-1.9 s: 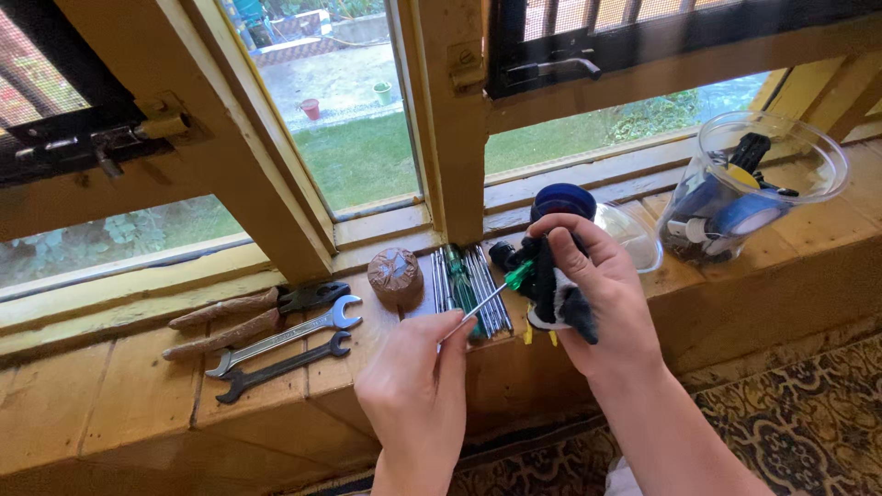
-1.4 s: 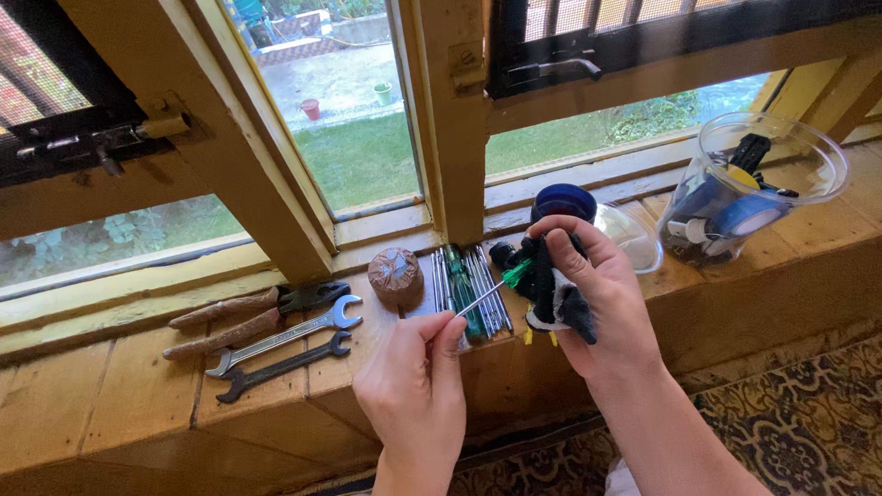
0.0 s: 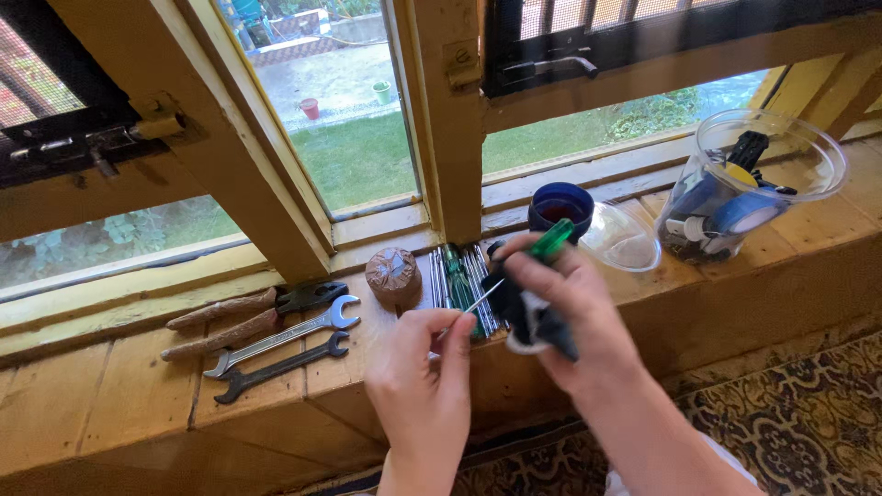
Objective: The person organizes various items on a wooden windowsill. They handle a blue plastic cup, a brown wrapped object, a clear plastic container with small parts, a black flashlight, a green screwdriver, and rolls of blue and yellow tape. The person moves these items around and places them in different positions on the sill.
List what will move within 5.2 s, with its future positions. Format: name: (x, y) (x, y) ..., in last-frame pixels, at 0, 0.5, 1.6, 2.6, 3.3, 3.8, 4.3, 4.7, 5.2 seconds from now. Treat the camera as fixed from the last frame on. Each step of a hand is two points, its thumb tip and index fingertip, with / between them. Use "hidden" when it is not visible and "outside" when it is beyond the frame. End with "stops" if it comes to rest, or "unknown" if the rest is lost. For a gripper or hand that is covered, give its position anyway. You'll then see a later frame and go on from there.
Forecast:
small green-handled screwdriver: (521, 266) (529, 261) (539, 276) (502, 295) stops
dark cloth with white patches: (531, 310) (551, 303) (573, 328) (576, 344) (796, 183) (835, 159) (649, 351) (545, 276) (500, 311)
black plastic jointed mount: (747, 152) (747, 152) (747, 152) (747, 152) (741, 154) (791, 106) (539, 304) (476, 318) (460, 359)
left hand: (468, 321)/(457, 323) (467, 320)/(458, 333) (448, 305)/(430, 282) (442, 305)/(434, 289) (452, 307)/(447, 292) (456, 307)/(452, 292) (514, 339)/(476, 282) (494, 333)/(480, 314) (435, 329)/(455, 344)
right hand: (517, 267)/(512, 258) (548, 249)/(539, 236) (537, 282)/(541, 262) (532, 299)/(533, 278) (745, 153)/(791, 146) (803, 99)/(813, 104) (596, 278)/(582, 270) (566, 254)/(574, 246) (502, 271)/(479, 284)

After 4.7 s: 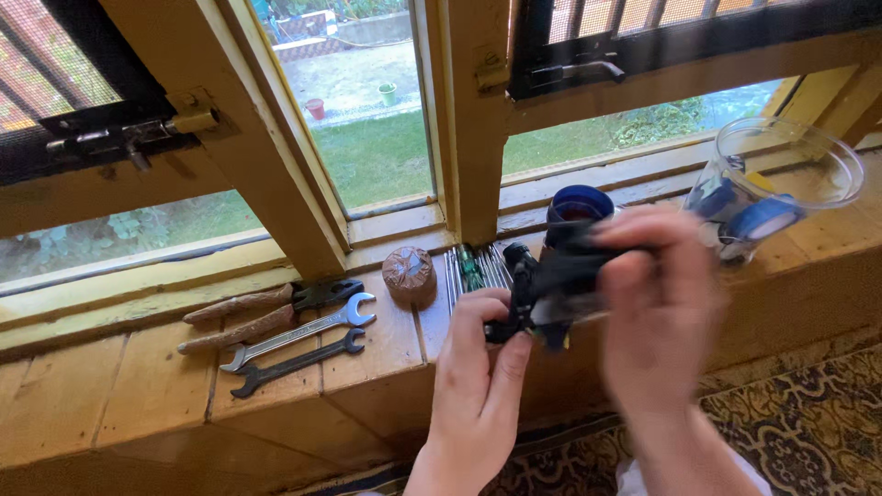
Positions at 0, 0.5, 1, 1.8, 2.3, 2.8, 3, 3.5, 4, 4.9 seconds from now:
dark cloth with white patches: (572, 276) (522, 311) (547, 292) (514, 322) (530, 322) (545, 323) (538, 321) (519, 317) (502, 314) (502, 295)
black plastic jointed mount: (513, 314) (491, 355) (492, 343) (458, 336) (466, 326) (442, 332) (437, 335) (424, 330) (431, 334) (447, 323)
left hand: (518, 332)/(502, 313) (456, 327)/(475, 343) (453, 311)/(464, 337) (427, 301)/(439, 316) (458, 302)/(451, 318) (479, 313)/(462, 311) (472, 309)/(466, 324) (464, 309)/(456, 326) (430, 315)/(456, 343) (420, 303)/(451, 331)
right hand: (595, 255)/(600, 247) (526, 271)/(501, 284) (543, 267)/(539, 259) (474, 344)/(475, 322) (465, 303)/(464, 310) (524, 343)/(513, 304) (522, 340)/(513, 299) (481, 335)/(478, 289) (482, 316)/(493, 288) (478, 297)/(483, 277)

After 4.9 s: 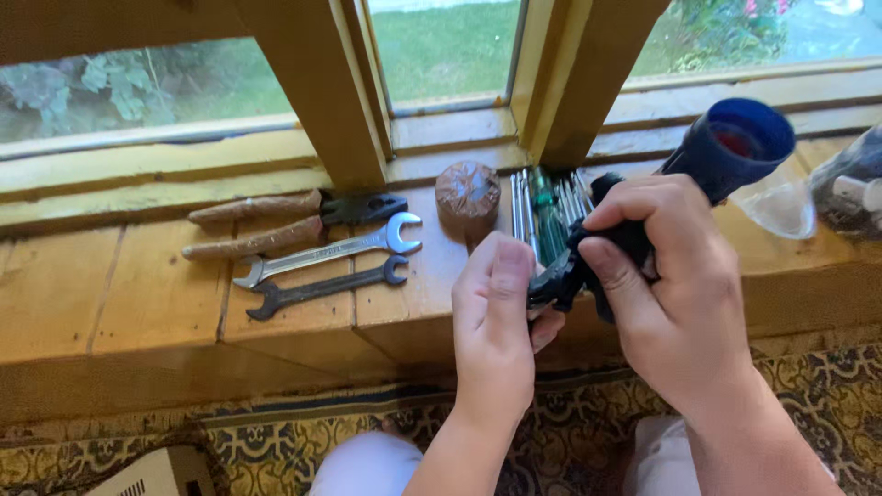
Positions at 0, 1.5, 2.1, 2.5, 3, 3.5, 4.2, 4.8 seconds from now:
dark cloth with white patches: (620, 251) (548, 302) (591, 324) (628, 277) (614, 276) (815, 275) outside (767, 362)
black plastic jointed mount: (554, 282) (529, 277) (535, 269) (595, 200) (611, 191) (620, 191) stops
blue tape roll with white core: outside outside outside outside outside outside outside (676, 318)
left hand: (500, 244)/(529, 282) (453, 266)/(505, 226) (464, 237)/(491, 225) (441, 236)/(469, 225) (470, 241)/(479, 233) (512, 244)/(509, 233) (532, 246)/(531, 237) (625, 295)/(623, 269)
right hand: (580, 246)/(598, 223) (544, 305)/(536, 262) (555, 285)/(562, 241) (599, 240)/(632, 235) (591, 223)/(638, 252) (857, 182)/(815, 169) outside (726, 258)/(686, 267)

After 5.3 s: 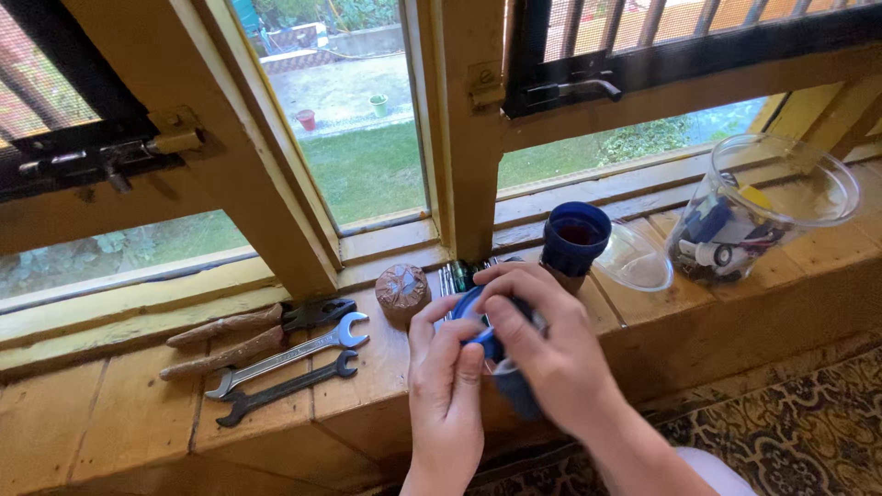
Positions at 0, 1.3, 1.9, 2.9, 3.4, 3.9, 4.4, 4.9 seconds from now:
dark cloth with white patches: (515, 372) (546, 356) (525, 357) (511, 340) (533, 351) (518, 357) (506, 366) (527, 350)
blue tape roll with white core: (477, 322) (505, 337) (494, 337) (461, 335) (431, 330) stops
left hand: (472, 338)/(484, 328) (495, 355)/(507, 343) (489, 347)/(499, 336) (407, 322)/(459, 297) (369, 325)/(428, 289) (377, 326)/(434, 293) (373, 330)/(424, 293) (372, 330)/(425, 293)
right hand: (492, 300)/(483, 303) (528, 291)/(517, 290) (511, 307)/(509, 300) (485, 321)/(507, 297) (492, 340)/(495, 314) (480, 334)/(486, 323) (470, 355)/(480, 339) (494, 328)/(503, 309)

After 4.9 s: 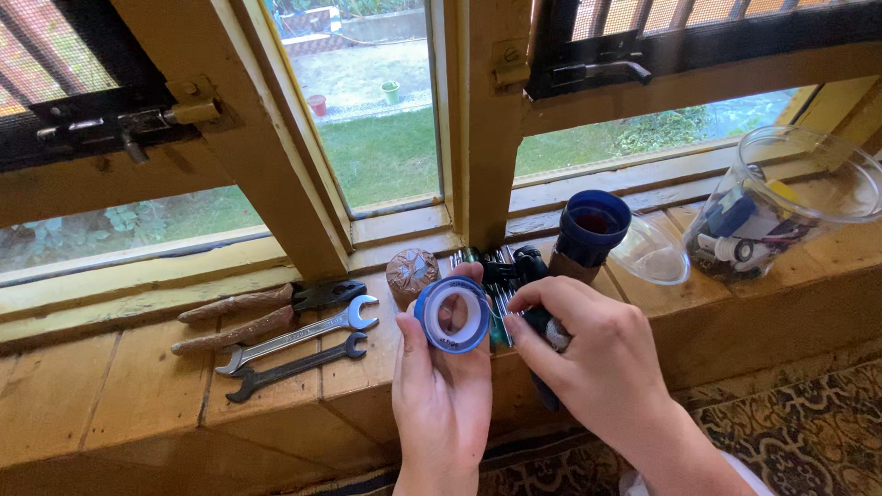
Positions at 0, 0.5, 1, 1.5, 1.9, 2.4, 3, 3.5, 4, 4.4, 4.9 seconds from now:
dark cloth with white patches: (549, 342) (507, 324) (493, 323) (526, 347) (528, 359) (527, 334) (534, 352) (535, 348) (548, 353) (529, 348) (540, 365)
blue tape roll with white core: (453, 314) (467, 316) (463, 316) (473, 320) (475, 320) (478, 324) (481, 329) (484, 302) (485, 309) (476, 291) (481, 301)
left hand: (390, 315)/(445, 280) (414, 315)/(452, 280) (436, 315)/(452, 267) (503, 339)/(455, 282) (510, 339)/(458, 280) (465, 322)/(466, 301) (465, 330)/(474, 314) (451, 310)/(468, 307) (443, 310)/(469, 317) (445, 308)/(457, 310) (438, 307)/(464, 315)
right hand: (515, 318)/(524, 299) (498, 339)/(511, 297) (493, 328)/(487, 296) (491, 330)/(483, 302) (504, 321)/(488, 306) (500, 326)/(488, 291) (511, 325)/(501, 308) (516, 296)/(499, 284) (520, 310)/(511, 298) (511, 301)/(494, 297) (510, 314)/(489, 309)

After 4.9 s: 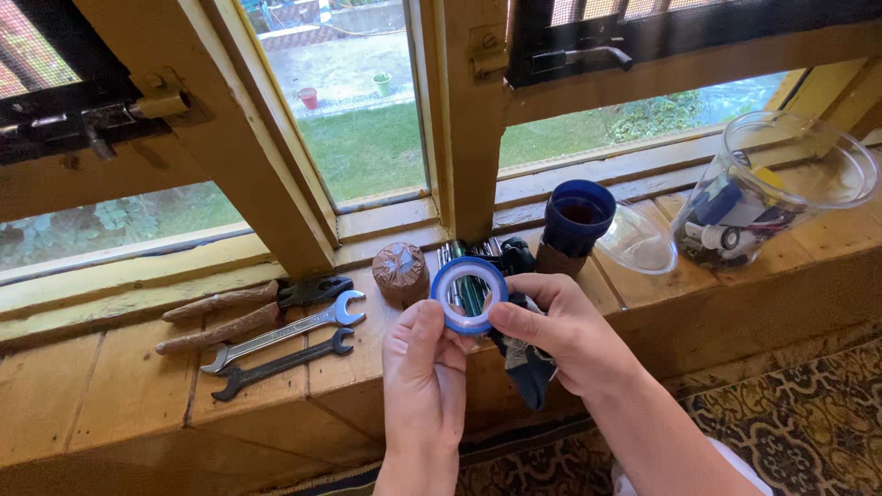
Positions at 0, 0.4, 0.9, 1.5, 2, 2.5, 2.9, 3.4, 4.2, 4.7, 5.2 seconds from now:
dark cloth with white patches: (529, 358) (520, 350) (544, 352) (501, 326) (452, 334) (486, 332) (521, 314) (486, 336) (566, 293) (850, 230) (811, 198)
blue tape roll with white core: (469, 295) (461, 285) (482, 328) (440, 310) (438, 329) (469, 350) (469, 343) (469, 344) (418, 303) (439, 324) (444, 330)
left hand: (424, 302)/(451, 309) (435, 307)/(447, 298) (446, 312)/(461, 318) (403, 300)/(434, 269) (399, 312)/(436, 284) (436, 318)/(466, 301) (430, 320)/(467, 305) (431, 307)/(472, 292) (445, 311)/(420, 301) (455, 316)/(437, 308) (465, 316)/(451, 311)
right hand: (497, 308)/(477, 303) (503, 304)/(480, 292) (509, 314)/(497, 302) (471, 343)/(479, 288) (468, 360)/(454, 322) (478, 336)/(476, 309) (509, 316)/(518, 294) (474, 332)/(475, 306) (554, 283)/(548, 258) outside/(855, 198) (756, 176)/(770, 166)

